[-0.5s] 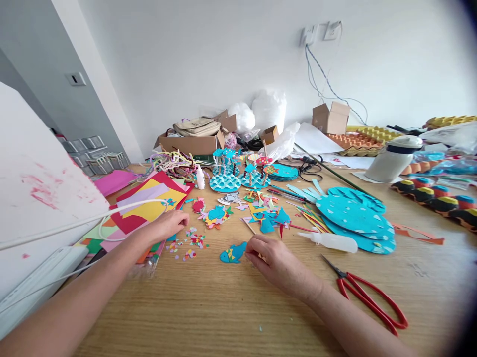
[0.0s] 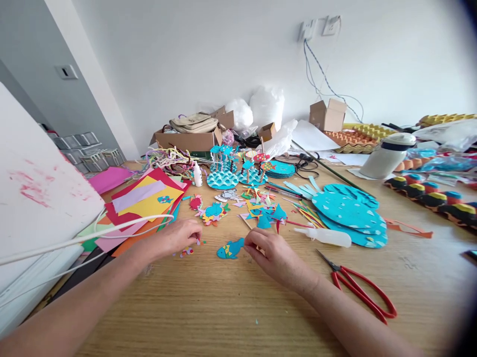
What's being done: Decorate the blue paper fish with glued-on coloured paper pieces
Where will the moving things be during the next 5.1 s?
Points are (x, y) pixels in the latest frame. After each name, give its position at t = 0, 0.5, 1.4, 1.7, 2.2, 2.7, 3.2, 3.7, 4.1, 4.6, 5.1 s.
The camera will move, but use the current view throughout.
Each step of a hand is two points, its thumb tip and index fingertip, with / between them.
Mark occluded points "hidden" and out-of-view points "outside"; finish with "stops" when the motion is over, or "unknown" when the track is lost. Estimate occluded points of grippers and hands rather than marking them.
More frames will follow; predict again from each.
left hand: (194, 237)/(197, 242) (181, 239)/(186, 245) (164, 240)/(169, 244) (163, 241)/(167, 246) (166, 239)/(164, 246) (166, 236)/(162, 243) (182, 240)/(184, 247) (182, 225)/(186, 230) (183, 229)/(185, 234) (186, 228)/(192, 234) (188, 236)/(191, 239)

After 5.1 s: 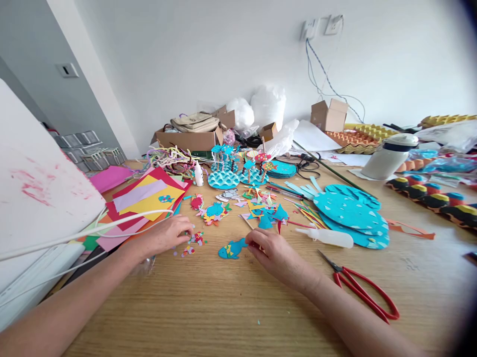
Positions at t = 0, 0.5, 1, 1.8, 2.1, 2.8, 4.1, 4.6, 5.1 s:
small green paper piece: hidden hidden hidden hidden (202, 226) (215, 227) (230, 231) (236, 240) (229, 245)
left hand: (190, 236)/(192, 238) (188, 232)/(187, 238) (188, 231)/(189, 236) (188, 229)/(193, 234) (204, 228)/(206, 229) (216, 227)/(214, 230) (230, 230)/(230, 236) (220, 243)/(223, 248) (221, 251)/(225, 255)
right hand: (252, 245)/(247, 250) (238, 244)/(238, 250) (219, 229)/(217, 235) (205, 232)/(204, 232) (204, 224)/(205, 228) (222, 229)/(221, 230) (236, 233)/(234, 234) (240, 240)/(238, 242) (237, 244)/(232, 247)

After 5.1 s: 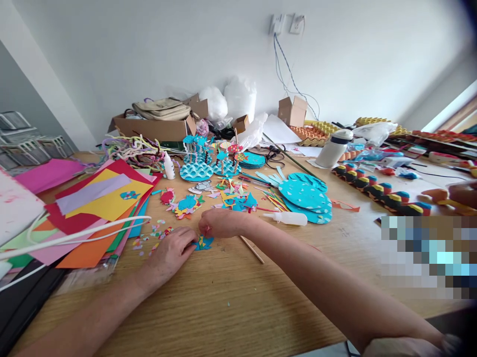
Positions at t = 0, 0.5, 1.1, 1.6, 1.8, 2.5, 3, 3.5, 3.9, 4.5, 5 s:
left hand: (193, 244)/(198, 246) (194, 244)/(200, 245) (194, 244)/(200, 245) (195, 244)/(201, 246) (194, 244)/(200, 247) (194, 244)/(199, 247) (194, 243)/(199, 246) (194, 244)/(200, 246) (182, 231)/(189, 231) (160, 241)/(170, 237) (150, 230)/(156, 236)
right hand: (209, 235)/(205, 238) (204, 233)/(206, 237) (203, 236)/(204, 236) (207, 230)/(204, 235) (208, 233)/(203, 239) (209, 236)/(204, 241) (207, 235)/(202, 240) (209, 235)/(203, 241) (221, 221)/(217, 224) (219, 229)/(217, 234) (220, 231)/(217, 236)

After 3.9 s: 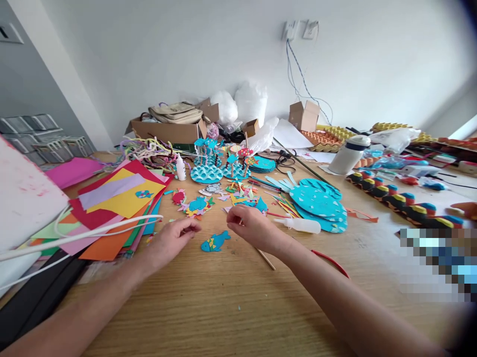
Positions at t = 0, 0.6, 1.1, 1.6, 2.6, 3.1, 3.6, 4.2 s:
left hand: (194, 232)/(200, 232) (172, 240)/(181, 237) (163, 229)/(168, 235) (160, 243)/(167, 244) (164, 236)/(168, 235) (165, 241)/(170, 241) (155, 235)/(161, 245) (155, 239)/(172, 241)
right hand: (233, 224)/(228, 227) (231, 231)/(228, 237) (231, 234)/(228, 239) stops

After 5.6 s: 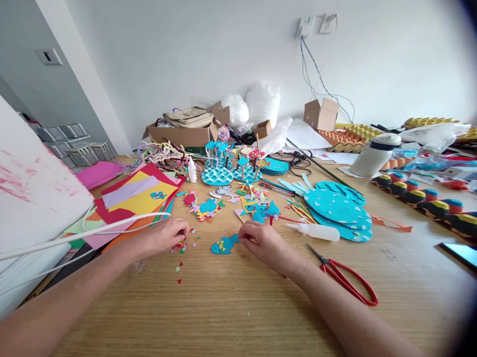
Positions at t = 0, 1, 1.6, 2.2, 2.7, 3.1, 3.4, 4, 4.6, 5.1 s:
small yellow paper piece: hidden hidden hidden (191, 231) (217, 233) (222, 232) (223, 232) (225, 231) stops
left hand: (184, 235)/(182, 241) (162, 231)/(164, 239) (162, 236)/(161, 242) (188, 236)/(186, 238) (220, 231)/(218, 232) (222, 232)/(223, 234) (223, 232)/(225, 233) (226, 231)/(226, 232) (229, 230)/(228, 232) (230, 232)/(227, 236)
right hand: (245, 238)/(240, 242) (245, 239)/(240, 245) (245, 239)/(239, 245) (228, 248)/(226, 251) (218, 235)/(220, 236) (224, 234)/(224, 238) (226, 235)/(225, 238) (226, 233)/(227, 236) stops

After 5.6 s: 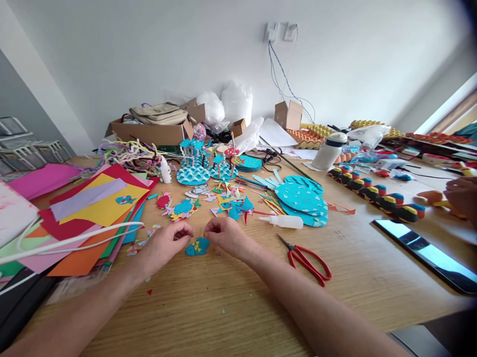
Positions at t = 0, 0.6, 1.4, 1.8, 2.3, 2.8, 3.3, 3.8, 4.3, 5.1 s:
small yellow paper piece: (204, 236) (204, 245) (198, 237) (201, 236) (203, 237) (202, 244) (202, 245) (202, 245) (202, 245) hidden
left hand: (192, 238)/(195, 240) (187, 250)/(195, 252) (197, 239)/(197, 242) (199, 240)/(198, 243) (193, 242)/(197, 245) (186, 250)/(193, 254) (187, 250)/(196, 255) (188, 250)/(200, 252) stops
right hand: (208, 236)/(204, 239) (208, 246)/(204, 249) (201, 238)/(201, 241) (205, 235)/(203, 238) (207, 237)/(204, 241) (205, 243)/(204, 247) (205, 243)/(204, 248) (204, 244)/(204, 247) (205, 243)/(204, 246) (209, 244)/(201, 248)

